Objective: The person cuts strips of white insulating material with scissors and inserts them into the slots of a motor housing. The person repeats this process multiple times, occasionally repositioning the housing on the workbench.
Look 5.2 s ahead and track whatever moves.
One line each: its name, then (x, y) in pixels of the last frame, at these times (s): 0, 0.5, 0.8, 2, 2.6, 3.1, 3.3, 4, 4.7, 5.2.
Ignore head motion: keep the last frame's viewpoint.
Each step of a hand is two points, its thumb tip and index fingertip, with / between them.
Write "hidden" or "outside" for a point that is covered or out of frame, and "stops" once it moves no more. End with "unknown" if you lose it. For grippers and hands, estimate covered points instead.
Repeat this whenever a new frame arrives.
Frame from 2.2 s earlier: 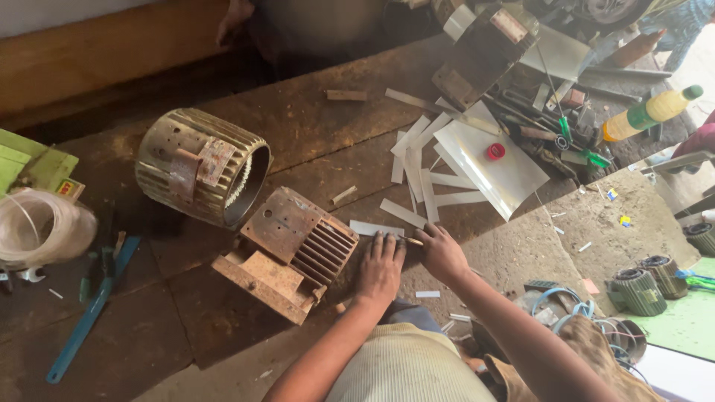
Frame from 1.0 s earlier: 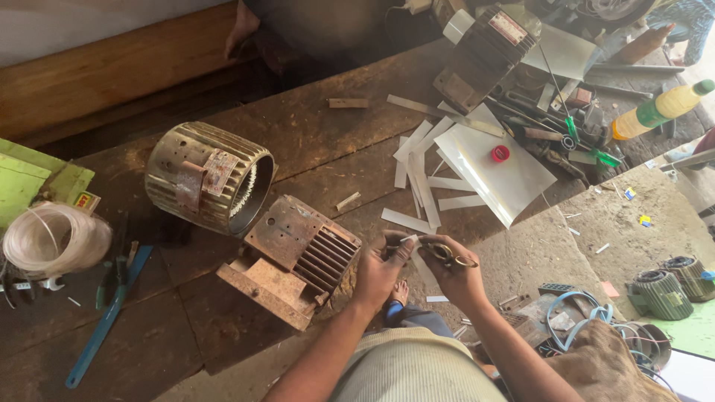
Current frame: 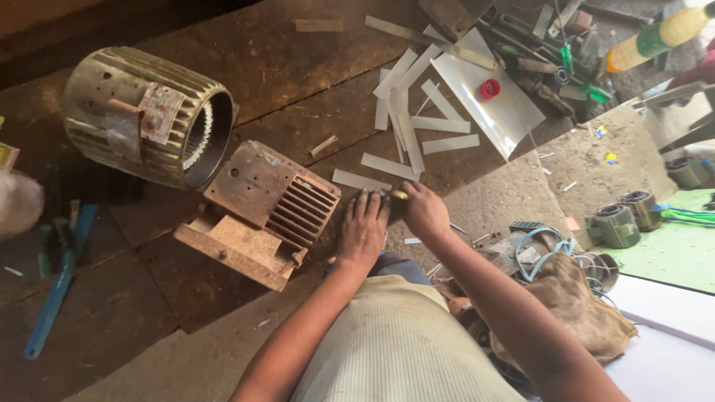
brass-handled scissors: (419, 205) (419, 198) (409, 173) (424, 137) stops
white insulating strip: (361, 182) (357, 182) (356, 182) (340, 231) hidden hidden hidden (329, 213) hidden hidden
left hand: (382, 222)/(385, 199) (382, 216)/(384, 202) (384, 214)/(391, 198) (268, 254)/(258, 251) (282, 252)/(272, 245) stops
right hand: (401, 201)/(400, 188) (404, 198)/(396, 182) (401, 173)/(395, 145) (338, 238)/(334, 220) (322, 222)/(316, 212) (315, 217)/(314, 209) (319, 224)/(319, 213) (324, 221)/(323, 201) (318, 215)/(321, 211) (322, 218)/(322, 201)

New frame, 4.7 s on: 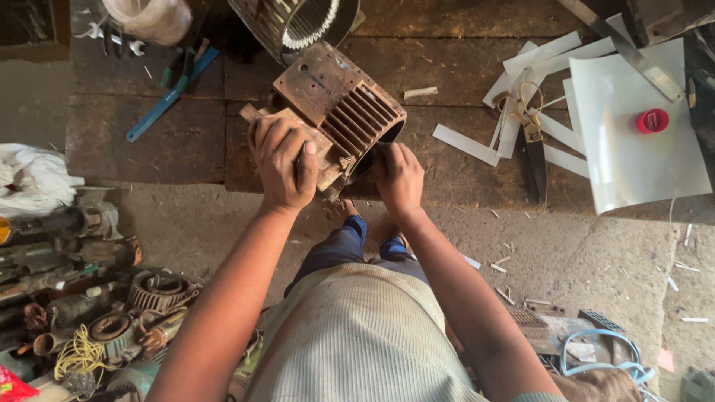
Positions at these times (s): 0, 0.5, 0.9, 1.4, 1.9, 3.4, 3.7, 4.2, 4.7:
rusty finned motor housing: (327, 116) (328, 117) (328, 115) (327, 115) (328, 118) (384, 150) (379, 149) (328, 136) (318, 134)
white insulating strip: (466, 145) (466, 145) (466, 145) (466, 145) (466, 145) hidden hidden (440, 132) (445, 138)
left hand: (313, 144)/(314, 142) (312, 144)/(312, 141) (313, 145)/(311, 143) (316, 145)/(315, 140) (309, 180)/(294, 121) (311, 135)/(312, 131) (309, 140)/(309, 131) (290, 112)/(293, 101) (372, 202)/(367, 188)
right hand: (377, 154)/(381, 151) (378, 158)/(387, 141) (376, 159)/(378, 151) (379, 159)/(381, 150) (378, 161)/(382, 148) (426, 119)/(424, 108) (425, 120)/(417, 116) (430, 131)/(438, 121) (446, 140)/(451, 121)

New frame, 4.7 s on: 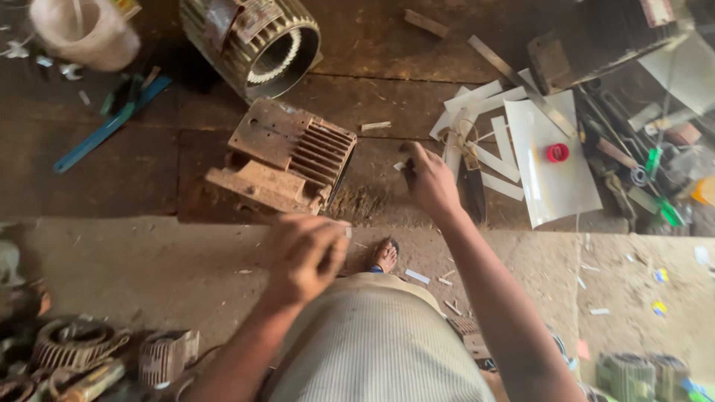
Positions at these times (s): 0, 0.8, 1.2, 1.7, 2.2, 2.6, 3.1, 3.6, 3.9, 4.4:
brass-handled scissors: (470, 170) (470, 170) (470, 170) (470, 170) (470, 170) (470, 170) (470, 170) (470, 170) (470, 170) (472, 153)
white insulating strip: (402, 168) (436, 257) (428, 263) (415, 233) (417, 235) (415, 234) (422, 243) (416, 255) (414, 236) (398, 187)
left hand: (345, 230)/(341, 217) (432, 257)/(437, 250) (435, 241)/(431, 233) (418, 240)/(415, 211) (410, 234)/(416, 225) (405, 232)/(412, 223) (413, 231)/(420, 225) (427, 231)/(427, 226) (430, 218)/(429, 213) (412, 224)/(422, 205)
right hand: (402, 169)/(406, 152) (447, 269)/(450, 260) (446, 243)/(449, 234) (425, 235)/(429, 224) (419, 249)/(422, 240) (413, 250)/(414, 232) (423, 248)/(424, 235) (435, 240)/(439, 233) (433, 229)/(437, 224) (461, 155)/(476, 130)

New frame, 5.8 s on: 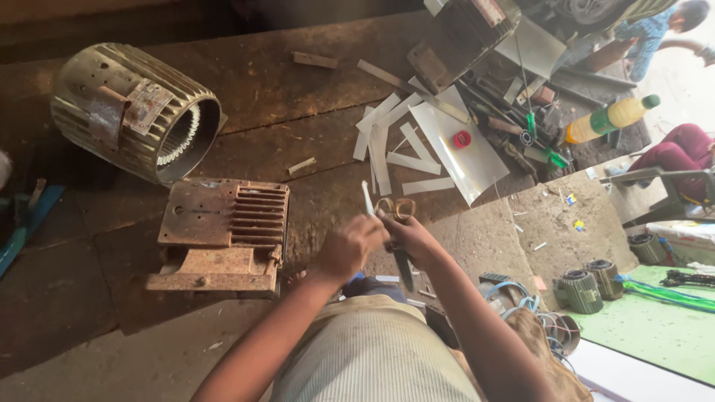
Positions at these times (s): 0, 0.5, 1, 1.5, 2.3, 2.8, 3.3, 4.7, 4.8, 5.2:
rusty finned motor housing: (222, 236) (222, 236) (222, 236) (222, 236) (222, 236) (239, 230) (239, 230) (288, 234) (274, 237) (272, 233)
brass-handled scissors: (399, 240) (411, 230) (400, 223) (391, 199) (401, 192) stops
white insulating strip: (369, 203) (375, 232) (338, 206) (337, 207) (347, 225) (289, 233) hidden hidden hidden hidden
left hand: (378, 236)/(387, 230) (377, 209)/(374, 206) (363, 235)/(365, 215) (368, 229)/(372, 219) (329, 219)/(325, 214) (214, 219)/(203, 212) (219, 214)/(207, 211) (144, 251)/(142, 243) (163, 250)/(159, 239) (195, 246)/(199, 234)
right hand: (378, 209)/(375, 217) (386, 219)/(390, 212) (384, 218)/(378, 202) (382, 200)/(378, 185) (347, 234)/(343, 211) (290, 237)/(286, 226) (286, 238)/(286, 224) (334, 245)/(331, 235) (344, 246)/(342, 239) (336, 213)/(330, 207)

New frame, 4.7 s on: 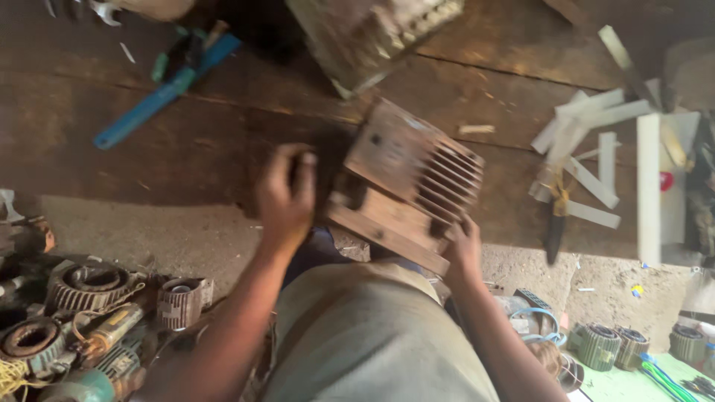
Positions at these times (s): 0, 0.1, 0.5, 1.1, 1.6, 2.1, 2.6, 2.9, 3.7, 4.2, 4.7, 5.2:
rusty finned motor housing: (408, 184) (412, 191) (427, 195) (420, 194) (401, 189) (418, 188) (429, 180) (415, 185) (387, 171) stops
white insulating strip: (551, 170) (551, 170) hidden hidden hidden (547, 172) (480, 181) (464, 218) (508, 266) (492, 281) stops
left hand: (312, 160)/(312, 150) (319, 161)/(319, 147) (344, 168)/(352, 157) (366, 155)/(362, 155) (356, 157)/(353, 149) (391, 241)/(396, 222) (441, 195)/(415, 194) (441, 236)/(433, 230) (526, 294)/(535, 287) (547, 291)/(542, 281) (494, 298)/(508, 274) (509, 300)/(520, 291)
right hand: (449, 219)/(447, 205) (456, 224)/(453, 214) (476, 193)/(467, 180) (487, 217)/(470, 203) (463, 212)/(439, 200) (568, 177)/(578, 167) (475, 235)/(485, 211) (501, 255)/(504, 245) (539, 305)/(545, 300) (538, 283)/(545, 275) (507, 293)/(514, 283) (517, 308)/(526, 302)

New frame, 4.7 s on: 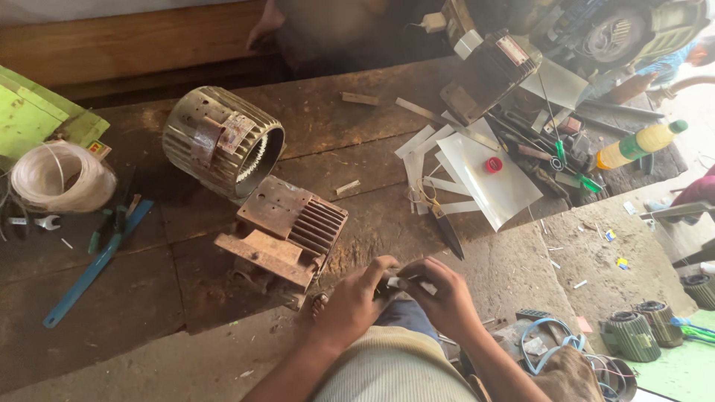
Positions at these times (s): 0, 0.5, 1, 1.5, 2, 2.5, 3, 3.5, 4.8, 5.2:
brass-handled scissors: (438, 214) (438, 214) (438, 214) (438, 214) (438, 214) (435, 239) (436, 249) (438, 229) (438, 250) (428, 229)
white insulating strip: (409, 285) (407, 280) (410, 281) (405, 289) (422, 232) (383, 227) (383, 228) (376, 233) (381, 226) (382, 230)
left hand: (395, 290)/(390, 266) (401, 285)/(404, 273) (399, 280)/(402, 274) (407, 272)/(403, 265) (417, 228)/(417, 223) (406, 252)/(409, 231) (403, 256)/(406, 242) (410, 244)/(418, 235) (400, 254)/(405, 237) (406, 249)/(407, 240)
right hand: (406, 283)/(406, 272) (413, 289)/(415, 280) (408, 286)/(411, 280) (418, 274)/(420, 268) (423, 230)/(424, 220) (420, 228)/(423, 219) (420, 243)/(414, 232) (418, 219)/(419, 216) (419, 243)/(416, 231) (415, 231)/(414, 222)

